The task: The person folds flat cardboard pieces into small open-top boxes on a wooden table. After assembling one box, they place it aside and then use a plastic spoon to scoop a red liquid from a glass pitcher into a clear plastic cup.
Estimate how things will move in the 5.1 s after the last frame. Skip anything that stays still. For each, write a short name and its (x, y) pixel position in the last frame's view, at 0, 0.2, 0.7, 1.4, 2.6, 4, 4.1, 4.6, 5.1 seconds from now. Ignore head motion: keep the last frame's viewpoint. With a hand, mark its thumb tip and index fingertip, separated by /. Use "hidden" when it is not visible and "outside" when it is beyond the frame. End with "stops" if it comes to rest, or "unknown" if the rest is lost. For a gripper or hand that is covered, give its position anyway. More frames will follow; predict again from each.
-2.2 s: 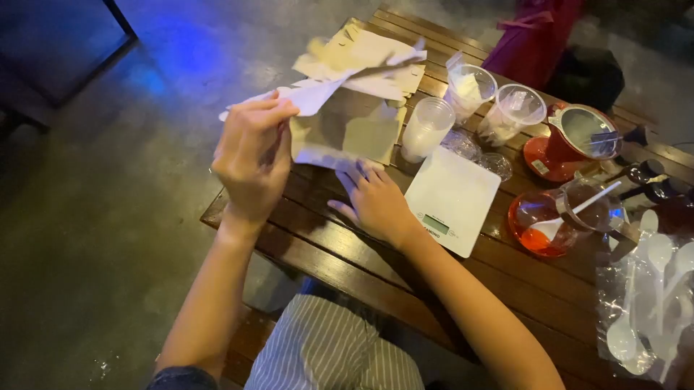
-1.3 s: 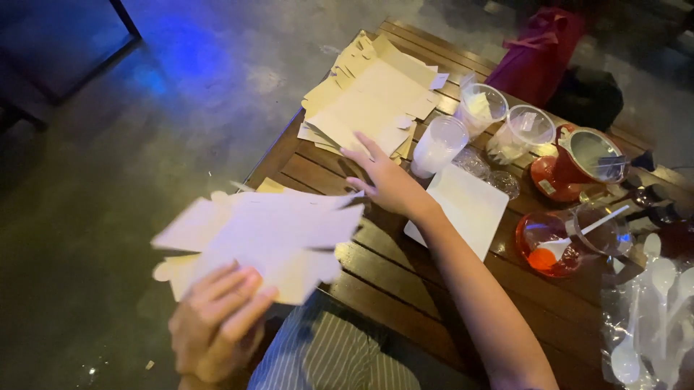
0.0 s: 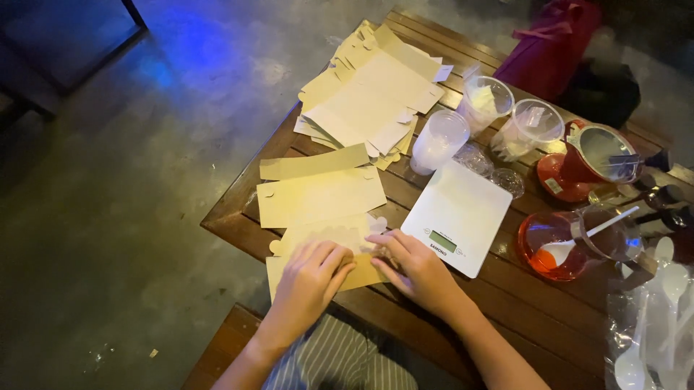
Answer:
tan die-cut cardboard box blank: (323, 222) (325, 220) (324, 220) (323, 217) (332, 235) (339, 238) (341, 241) (332, 250) (325, 228)
left hand: (355, 268)/(348, 263) (346, 266)/(337, 253) (328, 285)/(325, 251) (279, 298)/(302, 260) (292, 262)/(279, 232) (291, 274)/(277, 260) (287, 279)/(281, 271) (259, 281)/(254, 278) (294, 242)/(251, 200)
right hand: (373, 263)/(367, 240) (365, 259)/(361, 244) (355, 274)/(351, 255) (380, 274)/(368, 243) (367, 264)/(379, 217) (386, 288)/(396, 207) (387, 298)/(405, 201) (374, 296)/(368, 280) (380, 256)/(410, 202)

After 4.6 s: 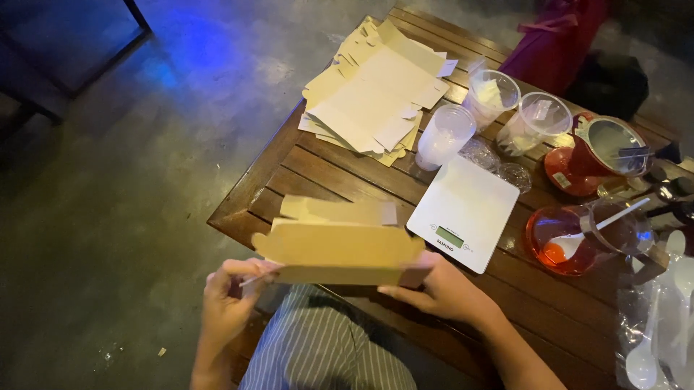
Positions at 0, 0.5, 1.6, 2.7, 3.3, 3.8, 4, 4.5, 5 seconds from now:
tan die-cut cardboard box blank: (339, 247) (332, 226) (336, 226) (334, 229) (384, 225) (337, 236) (338, 236) (337, 233) (333, 218)
left hand: (268, 279)/(263, 277) (301, 240)/(258, 198) (307, 258)/(277, 214) (258, 220)/(241, 179) (273, 216)/(227, 177) (325, 328)/(325, 257) (313, 316)/(322, 246) (286, 247)/(294, 228) (333, 292)/(335, 273)
right hand: (382, 292)/(376, 277) (388, 252)/(417, 198) (382, 285)/(381, 240) (406, 314)/(404, 200) (447, 284)/(443, 268) (357, 293)/(349, 275) (351, 300)/(344, 288) (370, 294)/(368, 288) (363, 276)/(357, 263)

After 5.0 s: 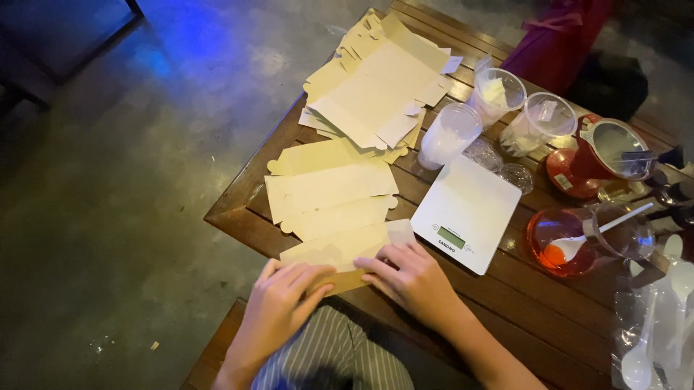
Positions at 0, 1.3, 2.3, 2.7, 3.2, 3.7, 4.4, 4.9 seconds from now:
tan die-cut cardboard box blank: (334, 217) (324, 223) (333, 262) (377, 274) (369, 261) (366, 255) (366, 253) (365, 261)
left hand: (333, 292)/(335, 272) (291, 280)/(285, 273) (347, 361)/(337, 366) (337, 257)/(340, 257) (332, 209)/(329, 189) (316, 209)/(324, 196) (331, 217)/(329, 193) (355, 206)/(334, 173)
right hand: (364, 275)/(358, 263) (385, 263)/(382, 232) (438, 258)/(425, 257) (442, 251)/(448, 242) (447, 235)/(453, 224) (435, 236)/(440, 232) (422, 234)/(422, 221) (371, 277)/(368, 250)

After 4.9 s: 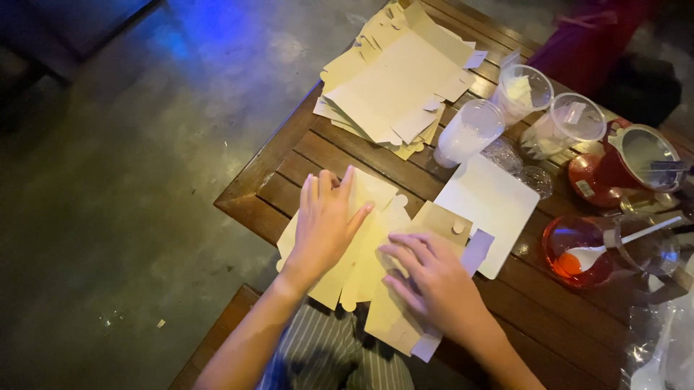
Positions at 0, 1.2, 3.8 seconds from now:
tan die-cut cardboard box blank: (377, 260) (363, 266) (354, 252)
left hand: (370, 203)/(351, 168) (389, 229)/(381, 179) (348, 39)/(354, 45)
right hand: (383, 278)/(381, 250) (373, 298)/(372, 272) (370, 261)/(382, 249)

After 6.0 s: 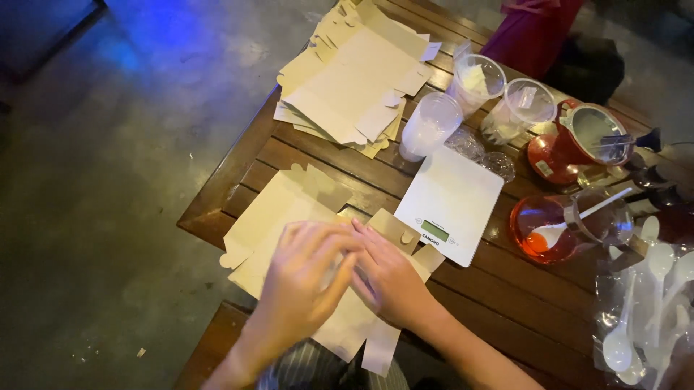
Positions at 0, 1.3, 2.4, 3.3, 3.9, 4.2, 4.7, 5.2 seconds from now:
tan die-cut cardboard box blank: (320, 260) (299, 240) (289, 240) (289, 240) (288, 239) (286, 240) (306, 271) (326, 217)
left hand: (348, 260)/(358, 245) (362, 256)/(360, 213) (343, 248)/(348, 215) (343, 248)/(348, 214) (344, 247)/(349, 213) (341, 231)/(348, 206) (339, 243)/(318, 225) (246, 219)/(226, 190)
right hand: (346, 270)/(342, 237) (354, 265)/(351, 228) (381, 244)/(381, 218) (369, 257)/(368, 250) (382, 253)/(383, 249) (378, 253)/(381, 249) (401, 248)/(395, 227) (461, 231)/(426, 208)

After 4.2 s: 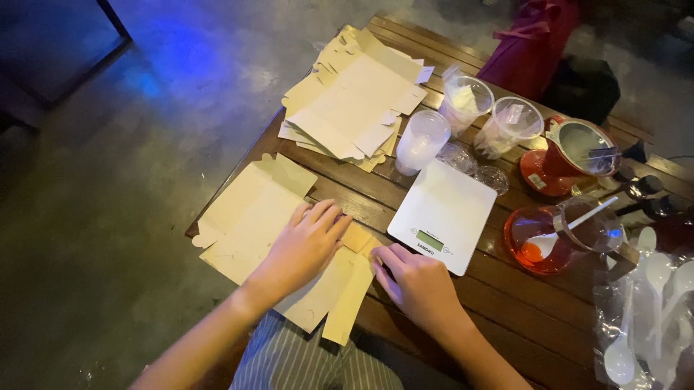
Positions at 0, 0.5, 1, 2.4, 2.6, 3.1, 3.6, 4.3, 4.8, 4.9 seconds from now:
tan die-cut cardboard box blank: (288, 249) (305, 276) (324, 225) (333, 274) (336, 277) (336, 279) (335, 280) (340, 279) (333, 275) (333, 276)
left hand: (340, 242)/(347, 218) (337, 252)/(317, 234) (250, 226)/(233, 201) (295, 206)/(291, 203) (295, 227)/(291, 216) (292, 235)/(289, 224) (308, 222)/(307, 187) (307, 226)/(323, 217) (322, 245)/(324, 237) (329, 240)/(324, 236)
right hand: (376, 263)/(378, 258) (393, 254)/(388, 234) (449, 238)/(419, 218) (393, 263)/(390, 242) (392, 265)/(393, 246) (392, 265)/(393, 246) (392, 264)/(389, 244) (393, 257)/(394, 237) stops

